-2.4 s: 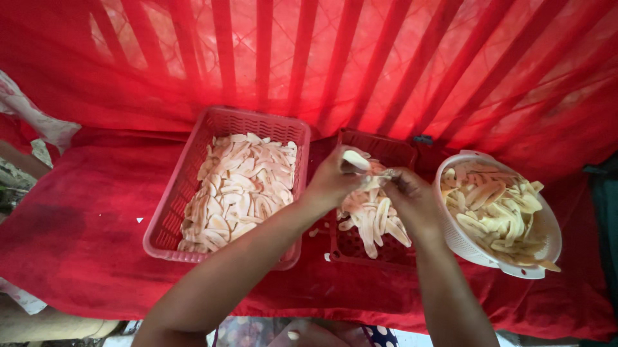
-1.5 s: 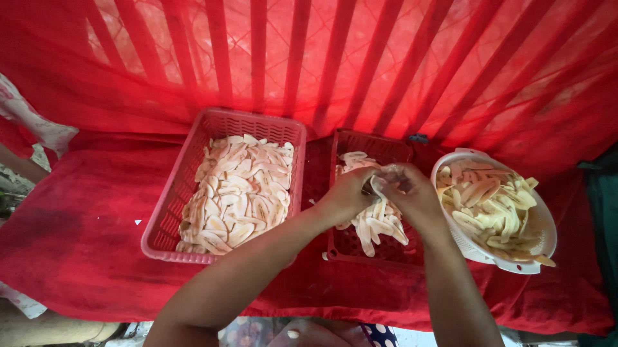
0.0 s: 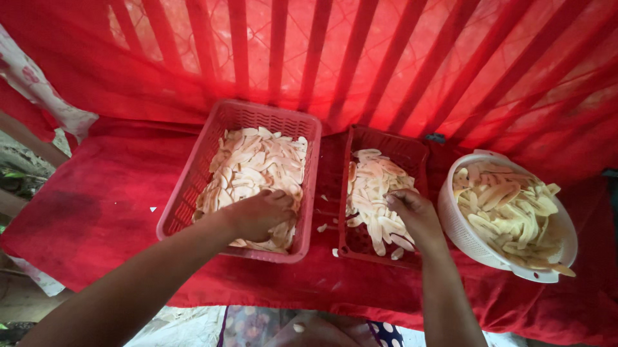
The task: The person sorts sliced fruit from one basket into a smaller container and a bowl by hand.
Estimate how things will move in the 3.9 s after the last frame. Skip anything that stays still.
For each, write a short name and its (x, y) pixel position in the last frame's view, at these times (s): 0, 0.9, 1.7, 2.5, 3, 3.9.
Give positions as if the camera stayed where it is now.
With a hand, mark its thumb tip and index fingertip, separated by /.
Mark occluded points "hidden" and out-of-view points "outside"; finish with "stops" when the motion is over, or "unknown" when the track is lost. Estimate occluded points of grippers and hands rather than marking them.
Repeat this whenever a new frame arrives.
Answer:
large handful of banana slices: (280, 220) (285, 216) (257, 171) (342, 145) (341, 147) (347, 153)
left hand: (264, 237)/(288, 218) (276, 216)/(294, 198) (260, 160)/(259, 148) (336, 135)/(346, 120) (337, 140)/(350, 122) (338, 140)/(353, 129)
right hand: (390, 201)/(386, 199) (389, 200)/(385, 198) (383, 203)/(379, 202) (364, 174)/(371, 155) (415, 182)/(410, 171) (369, 196)/(372, 178)

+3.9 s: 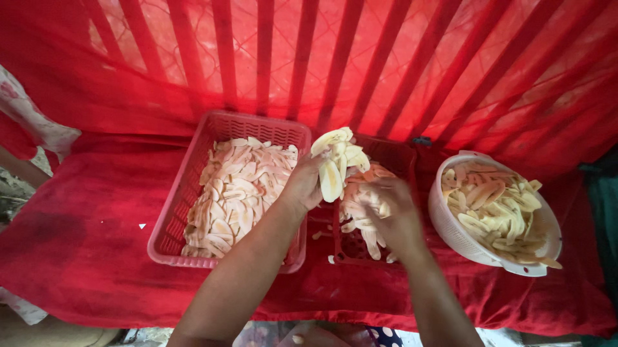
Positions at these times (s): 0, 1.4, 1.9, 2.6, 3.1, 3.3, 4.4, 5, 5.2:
large handful of banana slices: (338, 161) (351, 177) (349, 177) (344, 164) (344, 164) (343, 165) (346, 168) stops
left hand: (329, 149)/(343, 138) (348, 166)/(363, 158) (346, 162)/(362, 160) (336, 151)/(352, 143) (335, 153)/(350, 144) (335, 154)/(349, 142) (337, 154)/(355, 147) (333, 149)/(355, 145) (337, 151)/(358, 150)
right hand: (362, 203)/(364, 185) (365, 166)/(372, 160) (357, 177)/(367, 166) (350, 183)/(356, 178) (345, 182)/(353, 182) (353, 181)/(355, 179) (372, 175)/(375, 175) (391, 184)/(391, 175) (371, 177)/(374, 171)

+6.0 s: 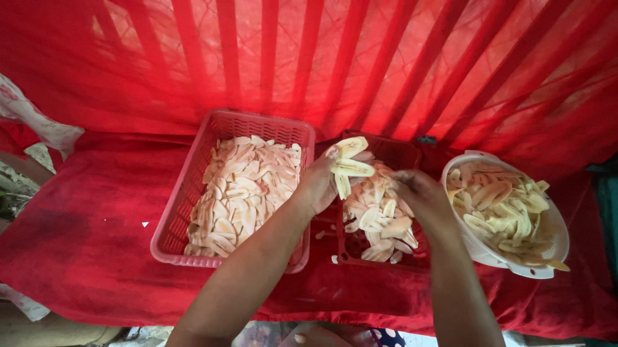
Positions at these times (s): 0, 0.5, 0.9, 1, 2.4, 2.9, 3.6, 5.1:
large handful of banana slices: (350, 165) (358, 173) (365, 170) (363, 166) (361, 163) (340, 192) hidden hidden
left hand: (334, 147)/(358, 144) (348, 154)/(370, 154) (353, 158)/(367, 160) (349, 157)/(363, 157) (354, 170)/(362, 162) (349, 161)/(362, 163) (325, 133)/(331, 131) (291, 176)/(288, 167)
right hand: (393, 185)/(392, 179) (389, 179)/(389, 175) (407, 177)/(408, 171) (408, 178)/(409, 172) (422, 152)/(418, 151) (391, 178)/(387, 174) (375, 187)/(372, 181) (382, 190)/(382, 186)

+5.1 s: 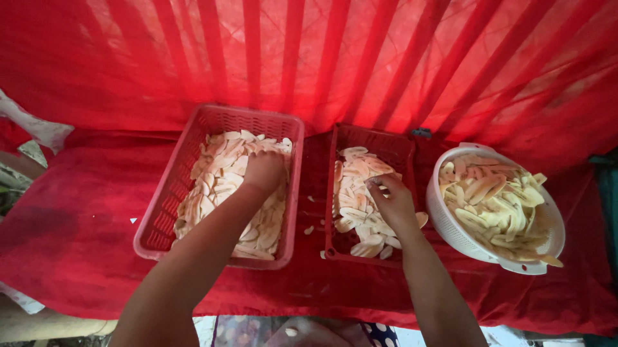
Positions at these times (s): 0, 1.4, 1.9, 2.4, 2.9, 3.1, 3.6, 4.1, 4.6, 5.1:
handful of banana slices: (270, 156) (342, 164) (352, 170) (350, 169) (357, 168) (358, 167) (350, 167) (349, 164) (348, 164) (337, 167)
left hand: (279, 173)/(276, 164) (344, 171)/(349, 157) (347, 166)/(360, 157) (340, 155)/(355, 159) (353, 164)/(364, 159) (354, 171)/(363, 160) (348, 164)/(357, 156) (347, 169)/(351, 160) (345, 158)/(348, 151) (331, 148)/(344, 148)
right hand: (368, 185)/(369, 182) (369, 159)/(369, 148) (367, 158)/(365, 151) (366, 158)/(366, 155) (381, 149)/(379, 152) (385, 148)/(383, 150) (390, 150)/(387, 143) (396, 152)/(391, 150) (394, 151)/(389, 156) (381, 156)/(379, 154)

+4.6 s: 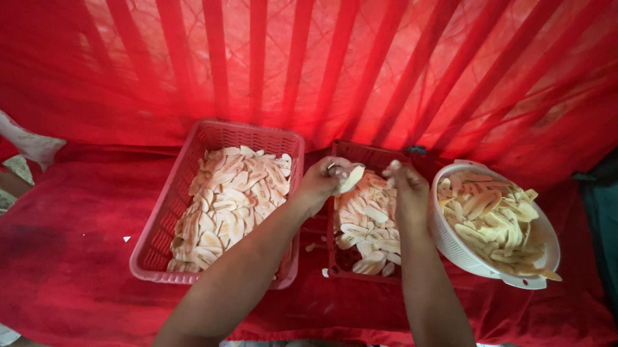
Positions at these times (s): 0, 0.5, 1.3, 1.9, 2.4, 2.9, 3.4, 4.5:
handful of banana slices: (350, 178) (339, 181) (348, 188) (336, 188) (344, 192) (343, 195) hidden hidden
left hand: (347, 173)/(350, 166) (333, 162)/(345, 162) (349, 193)/(349, 164) (320, 150)/(345, 158) (330, 158)/(362, 172) (326, 156)/(349, 155) (321, 148)/(341, 145) (252, 185)/(244, 159)
right hand: (394, 166)/(389, 171) (382, 171)/(380, 168) (360, 185)/(362, 171) (361, 184)/(360, 176) (354, 194)/(352, 176) (344, 201)/(344, 185) (351, 195)/(349, 185) (360, 194)/(361, 191)

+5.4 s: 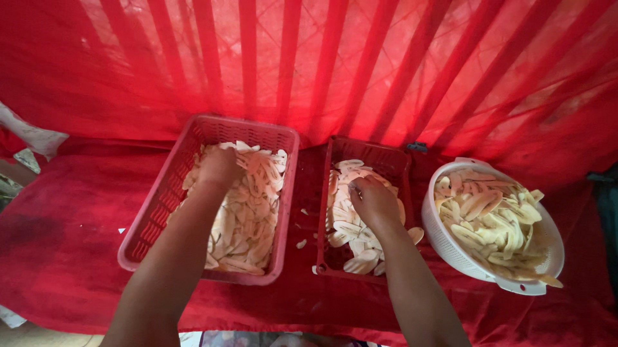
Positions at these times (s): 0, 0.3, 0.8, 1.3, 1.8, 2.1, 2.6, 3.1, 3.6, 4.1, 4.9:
handful of banana slices: (226, 158) (212, 137) (330, 179) (331, 181) (332, 178) (339, 181) (330, 174) (341, 179) (339, 183) (348, 199) hidden
left hand: (232, 166)/(228, 159) (221, 135)/(225, 126) (327, 157)/(345, 168) (326, 154)/(352, 163) (323, 156)/(343, 160) (333, 162)/(355, 169) (323, 156)/(350, 157) (343, 203)/(356, 161) (339, 206)/(357, 175) (343, 214)/(361, 182) (307, 145)/(297, 148)
right hand: (351, 192)/(354, 189) (349, 188)/(352, 184) (336, 190)/(343, 164) (342, 191)/(347, 180) (344, 187)/(347, 168) (354, 180)/(355, 164) (373, 170)/(372, 165) (361, 175)/(366, 168) (374, 167)/(372, 163) (348, 189)/(349, 175) (376, 169)/(372, 174)

